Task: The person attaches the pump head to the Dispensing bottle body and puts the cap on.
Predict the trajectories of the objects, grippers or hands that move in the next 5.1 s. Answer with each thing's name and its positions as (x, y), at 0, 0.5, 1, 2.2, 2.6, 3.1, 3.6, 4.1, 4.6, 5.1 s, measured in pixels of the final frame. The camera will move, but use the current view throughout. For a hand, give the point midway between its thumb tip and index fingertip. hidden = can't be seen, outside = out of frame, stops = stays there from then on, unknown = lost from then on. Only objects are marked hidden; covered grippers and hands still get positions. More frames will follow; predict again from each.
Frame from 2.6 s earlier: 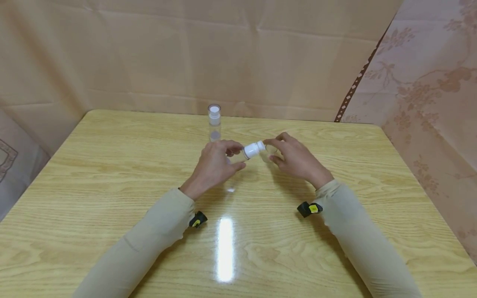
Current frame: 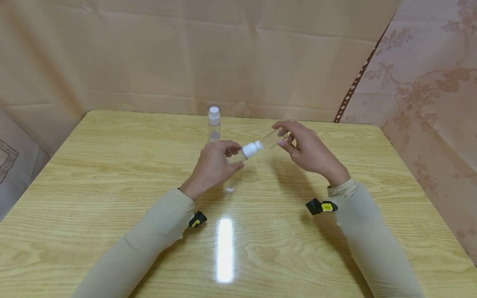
clear plastic cap: (274, 138) (273, 134) (270, 136) (263, 139) (262, 141) (259, 143) (257, 144) (255, 147) stops
right hand: (277, 135) (277, 131) (273, 132) (265, 137) (263, 139) (261, 141) (260, 143) (258, 144) stops

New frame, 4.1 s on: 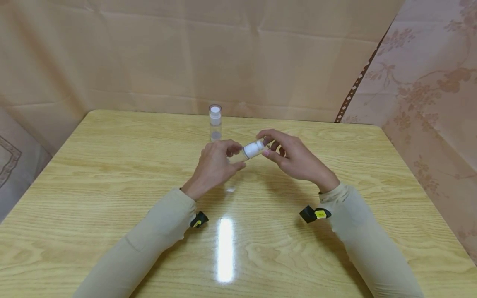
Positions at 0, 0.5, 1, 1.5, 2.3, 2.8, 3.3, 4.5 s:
clear plastic cap: (257, 147) (256, 148) (254, 149) (254, 148) (253, 149) (254, 147) (250, 140) hidden

